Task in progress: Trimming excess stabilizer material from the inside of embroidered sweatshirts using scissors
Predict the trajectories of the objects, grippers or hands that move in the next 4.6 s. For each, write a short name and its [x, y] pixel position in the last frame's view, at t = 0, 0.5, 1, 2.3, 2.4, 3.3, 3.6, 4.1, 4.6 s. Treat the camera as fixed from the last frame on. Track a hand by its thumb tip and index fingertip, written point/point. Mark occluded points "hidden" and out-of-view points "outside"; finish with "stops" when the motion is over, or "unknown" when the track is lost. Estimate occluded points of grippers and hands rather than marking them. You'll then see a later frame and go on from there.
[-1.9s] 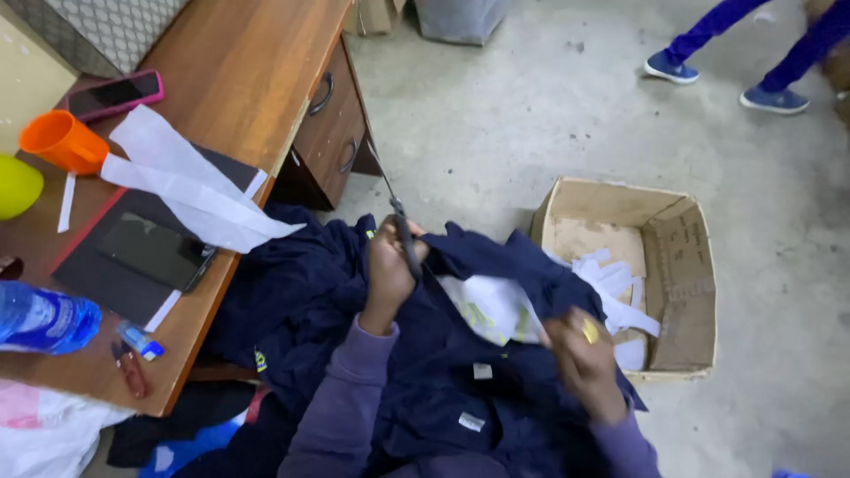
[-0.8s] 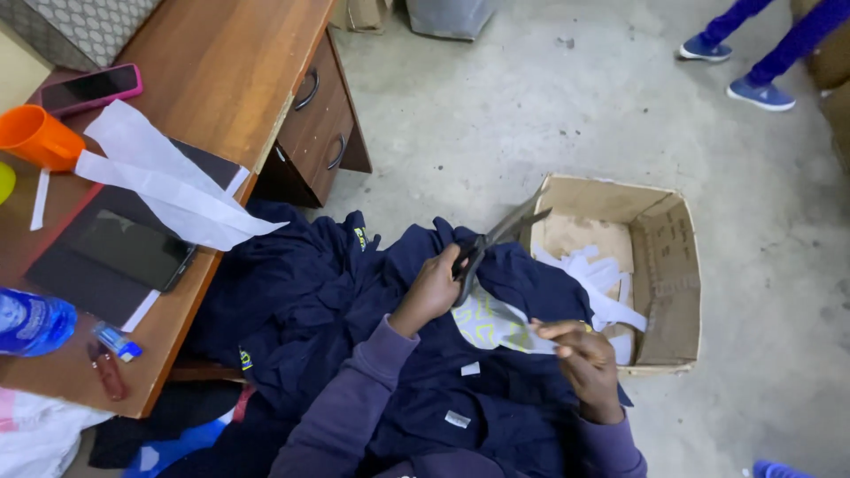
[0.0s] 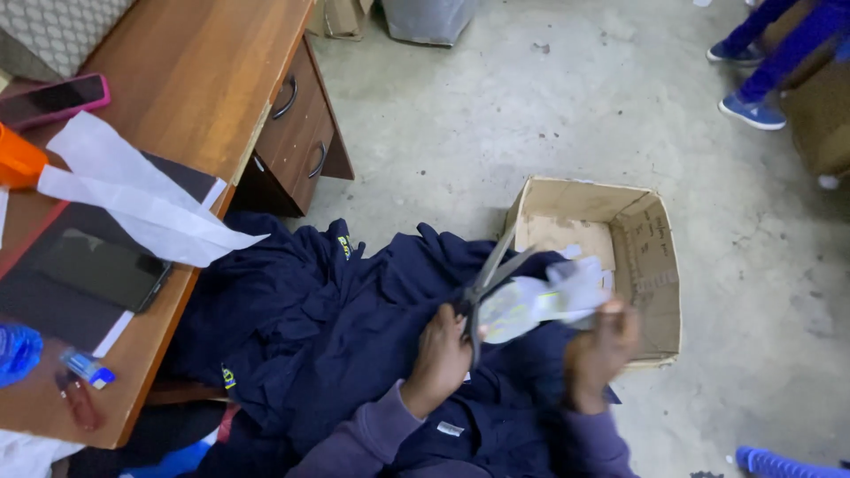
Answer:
black-handled scissors: [479, 292] [463, 298] [438, 275] [394, 266] [461, 291] [375, 269] [426, 265] [433, 256] [418, 251]
navy embroidered sweatshirt: [465, 358] [463, 356] [450, 345] [457, 351] [444, 366] [433, 371] [423, 378] [432, 374] [436, 368]
white stabilizer sheet with yellow stitching: [518, 308] [509, 308] [470, 280] [506, 242] [547, 244] [502, 323] [503, 306] [499, 300] [486, 299]
left hand: [478, 333]/[460, 324] [477, 331]/[464, 319] [462, 288]/[447, 279] [444, 285]/[433, 285] [479, 318]/[471, 311] [375, 299]/[368, 292] [432, 305]/[422, 303] [453, 312]/[441, 299] [391, 281]/[390, 266]
right hand: [616, 303]/[604, 308] [583, 306]/[602, 295] [471, 318]/[506, 265] [509, 282]/[509, 295] [506, 286]/[509, 291] [542, 342]/[537, 330] [511, 363]/[517, 335] [522, 349]/[518, 321] [506, 338]/[511, 321]

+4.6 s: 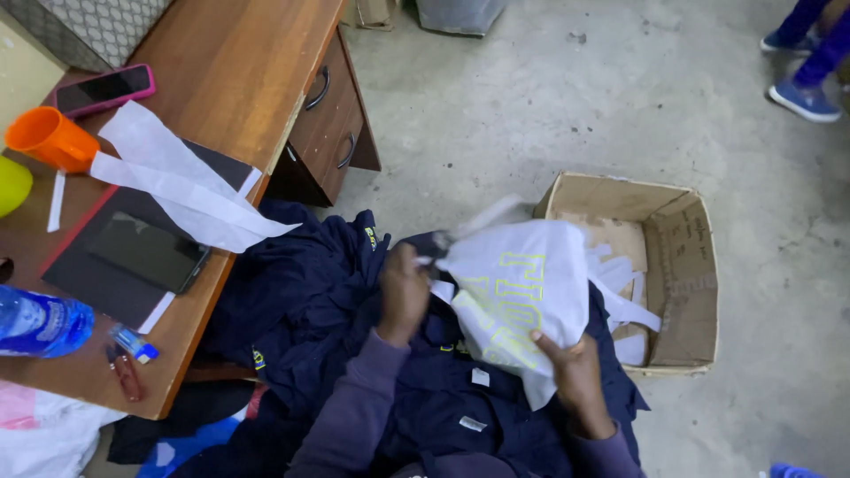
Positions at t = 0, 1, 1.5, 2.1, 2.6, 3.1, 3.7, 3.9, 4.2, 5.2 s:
black-handled scissors: [445, 243] [541, 286] [553, 312] [544, 302] [522, 268] [450, 267] [426, 251] [430, 260] [449, 321] [456, 373]
navy embroidered sweatshirt: [458, 361] [492, 381] [489, 401] [503, 385] [525, 369] [525, 369] [484, 377] [482, 375] [490, 348] [468, 350]
white stabilizer sheet with yellow stitching: [515, 295] [540, 291] [537, 294] [544, 286] [599, 272] [599, 272] [533, 288] [538, 296] [544, 301] [554, 296]
long white stabilizer strip: hidden hidden hidden [793, 456] [541, 323] [624, 287] [619, 294] [619, 294] [619, 294] hidden
left hand: [417, 272]/[416, 257] [516, 312]/[510, 301] [527, 331]/[518, 316] [517, 326]/[512, 308] [533, 290]/[528, 274] [451, 303]/[436, 296] [465, 287]/[453, 286] [476, 285]/[480, 285] [456, 378]/[451, 372] [432, 420]/[417, 406]
right hand: [531, 336]/[537, 319] [537, 325]/[539, 328] [537, 350]/[546, 360] [822, 446]/[821, 465] [509, 331]/[514, 322] [617, 295]/[638, 301] [472, 357]/[486, 317] [484, 351]/[484, 317] [524, 330]/[525, 347] [529, 333]/[524, 319]

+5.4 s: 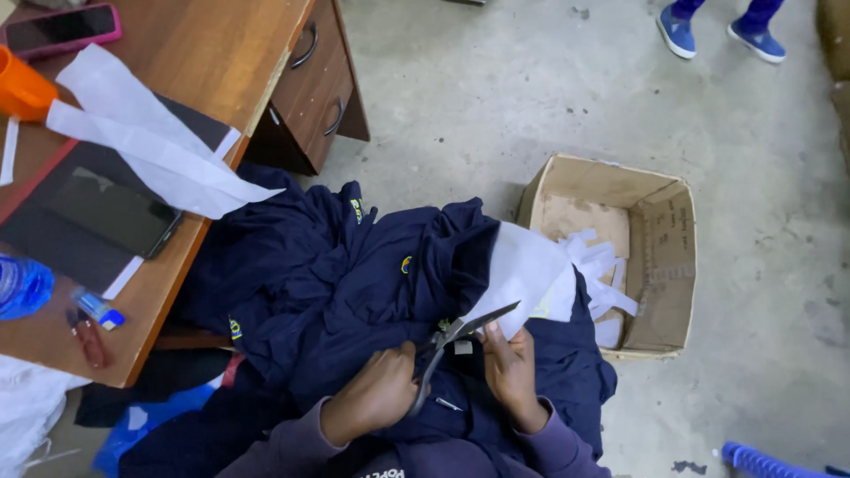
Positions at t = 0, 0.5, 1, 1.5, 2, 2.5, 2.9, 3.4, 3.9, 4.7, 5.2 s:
black-handled scissors: [445, 341] [441, 334] [445, 332] [444, 315] [437, 285] [422, 290] [433, 262] [431, 294] [410, 253] [378, 257] [410, 321]
navy embroidered sweatshirt: [445, 332] [447, 324] [444, 313] [444, 323] [452, 322] [485, 345] [485, 345] [485, 345] [486, 342] [442, 364] [455, 322]
white stabilizer sheet with yellow stitching: [529, 279] [536, 277] [534, 277] [525, 277] [505, 278] [494, 270] [494, 270] [494, 270] [474, 262] [441, 295] [514, 239]
white stabilizer offcut: hidden [504, 305] [502, 310] [489, 322] [475, 325] [596, 251] [586, 256] [609, 272] [600, 259] hidden hidden
left hand: [420, 383]/[411, 365] [428, 380]/[416, 376] [415, 370]/[408, 370] [432, 359]/[421, 370] [427, 316]/[422, 323] [449, 322]/[448, 335] [460, 288]/[455, 288] [453, 336]/[452, 337] [451, 274]/[445, 267] [402, 296]/[395, 301] [429, 380]/[425, 372]
right hand: [490, 319]/[480, 317] [465, 336]/[455, 326] [477, 322]/[487, 297] [467, 333]/[467, 309] [461, 340]/[466, 310] [608, 253]/[596, 255] [581, 270]/[582, 253] [613, 272]/[631, 271] [514, 263]/[515, 252] [476, 315]/[463, 310] [523, 272]/[532, 316]

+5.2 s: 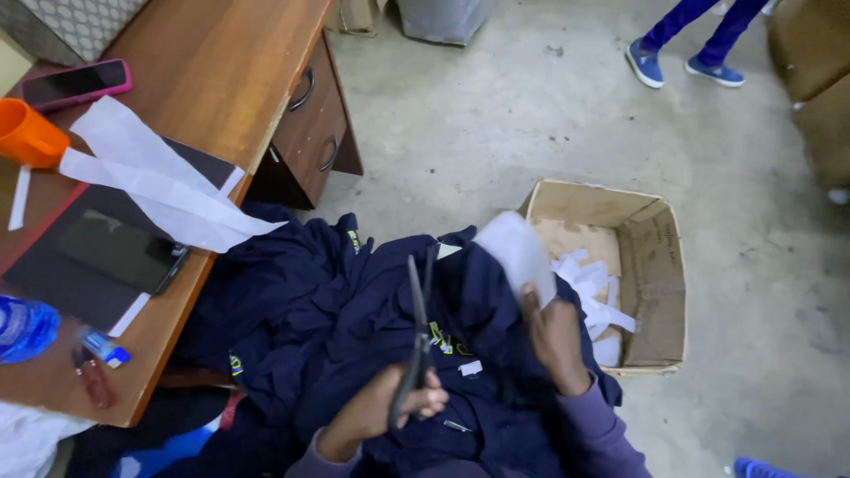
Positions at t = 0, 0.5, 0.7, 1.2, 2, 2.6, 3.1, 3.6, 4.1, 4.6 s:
black-handled scissors: [421, 339] [426, 283] [410, 288] [429, 304] [469, 337] [464, 313] [454, 295] [410, 262] [288, 302] outside
navy embroidered sweatshirt: [465, 339] [470, 342] [465, 337] [475, 328] [458, 328] [435, 325] [424, 328] [420, 353] [379, 379] [247, 447]
white stabilizer sheet with yellow stitching: [515, 255] [511, 283] [492, 271] [532, 250] [520, 259] [474, 279] [458, 265] [433, 324] [334, 374] outside
white stabilizer offcut: hidden hidden hidden hidden hidden [490, 291] [484, 291] [481, 275] [515, 255] [431, 279]
left hand: [444, 396]/[439, 389] [442, 299]/[436, 290] [443, 286]/[423, 277] [448, 336]/[444, 344] [467, 379]/[464, 391] [467, 359]/[455, 358] [464, 342]/[451, 339] [437, 287]/[419, 268] [339, 351]/[326, 326] outside
right hand: [527, 286]/[538, 328] [508, 295]/[502, 288] [465, 306]/[484, 288] [528, 276]/[514, 280] [507, 293]/[497, 335] [482, 316]/[479, 349] [479, 325]/[471, 341] [485, 305]/[452, 344] [509, 284]/[490, 293] [446, 303]/[427, 314]

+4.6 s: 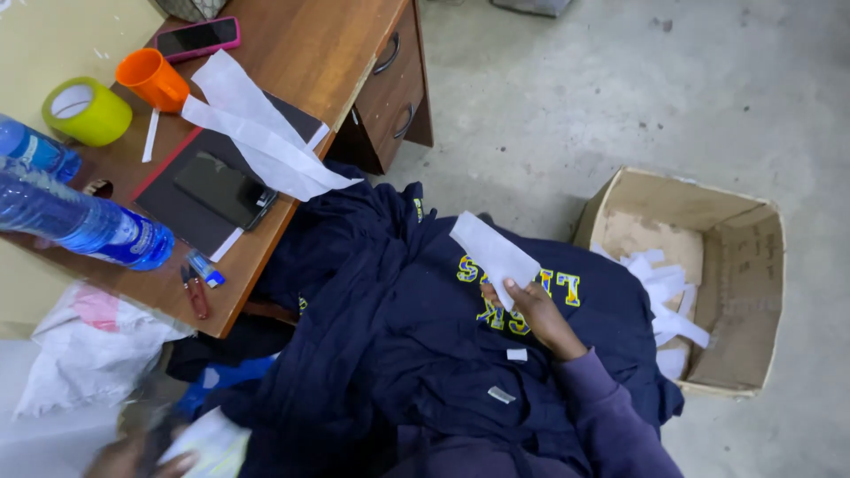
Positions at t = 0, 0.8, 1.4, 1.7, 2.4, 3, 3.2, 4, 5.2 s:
black-handled scissors: [153, 438] [356, 306] [360, 290] [512, 279] [501, 231] [598, 291] [542, 231] [552, 267] [467, 246]
navy embroidered sweatshirt: [312, 385] [328, 359] stops
navy embroidered sweatshirt: [531, 312] [514, 316] [485, 310] [514, 293] [533, 289] [550, 282] [564, 271] [558, 295] [499, 271]
white stabilizer sheet with yellow stitching: [210, 445] [330, 385] stops
white stabilizer offcut: [494, 255] [654, 263] hidden hidden hidden hidden hidden hidden hidden
left hand: [189, 458]/[182, 426] [370, 324]/[360, 326] [387, 325]/[377, 318] [513, 308]/[509, 284] [522, 273]/[518, 257] [608, 358]/[594, 348] [574, 288]/[559, 276] [568, 322]/[556, 311] [490, 279]/[484, 269]
right hand: [507, 281]/[486, 290] [592, 278]/[588, 276] [524, 316]/[520, 297] [524, 339]/[526, 291] [578, 294]/[568, 298] [529, 311]/[522, 303] [537, 317]/[533, 310] [550, 334]/[549, 333] [715, 251]/[719, 269]

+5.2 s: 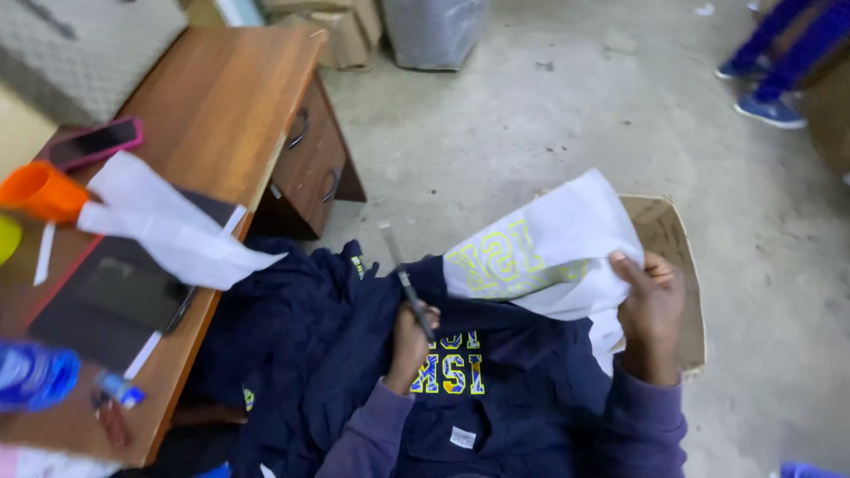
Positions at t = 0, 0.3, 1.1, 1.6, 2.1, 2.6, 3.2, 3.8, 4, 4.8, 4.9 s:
black-handled scissors: [406, 285] [473, 287] [378, 241] [375, 300] [398, 286] [402, 280] [440, 289] [354, 276] [351, 263] [525, 302] [529, 284]
navy embroidered sweatshirt: [438, 305] [431, 310] [434, 331] [444, 342] [450, 343] [430, 337] [427, 329] [428, 310] [433, 320] [447, 300] [448, 296]
white stabilizer sheet with yellow stitching: [547, 252] [522, 279] [512, 322] [465, 327] [465, 308] [457, 319] [468, 332] [486, 322] [496, 339] [504, 332] [525, 348]
long white stabilizer strip: hidden hidden hidden hidden hidden hidden hidden [392, 306] [381, 313] [608, 276] [612, 245]
left hand: [434, 314]/[426, 305] [468, 299]/[482, 298] [420, 267]/[418, 262] [412, 310]/[420, 298] [418, 314]/[408, 304] [427, 312]/[417, 301] [427, 318]/[418, 310] [355, 295]/[346, 290] [334, 291]/[333, 288] [511, 318]/[522, 291] [528, 315]/[521, 293]
right hand: [613, 255]/[620, 270] [507, 299]/[505, 308] [587, 371]/[578, 368] [468, 416]/[473, 381] [569, 304]/[562, 296] [481, 329]/[489, 322] [484, 338]/[490, 334] [534, 333]/[541, 332] [544, 351]/[552, 349] [532, 312]/[537, 290] [554, 301]/[548, 292]

